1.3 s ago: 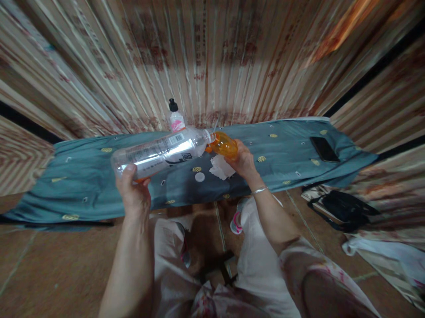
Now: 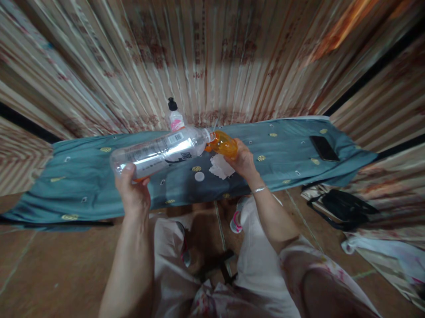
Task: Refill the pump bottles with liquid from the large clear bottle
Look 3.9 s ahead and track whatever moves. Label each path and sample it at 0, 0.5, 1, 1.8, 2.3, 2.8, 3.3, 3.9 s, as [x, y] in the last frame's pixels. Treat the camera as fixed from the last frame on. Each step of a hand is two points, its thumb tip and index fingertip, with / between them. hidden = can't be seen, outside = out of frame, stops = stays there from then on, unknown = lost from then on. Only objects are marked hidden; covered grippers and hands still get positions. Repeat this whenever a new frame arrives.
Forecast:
large clear plastic bottle: [161, 151] [161, 151] [161, 151] [169, 153] [183, 150] [195, 151] [197, 151] [192, 150]
orange translucent bottle: [226, 145] [226, 145] [226, 145] [229, 143] [230, 141] [235, 141] stops
left hand: [134, 165]/[130, 162] [133, 166]/[131, 162] [134, 166]/[132, 162] [141, 162]/[141, 159] [158, 157]/[162, 156] [174, 158]/[177, 157] [174, 161]/[180, 158] [168, 160]/[180, 158]

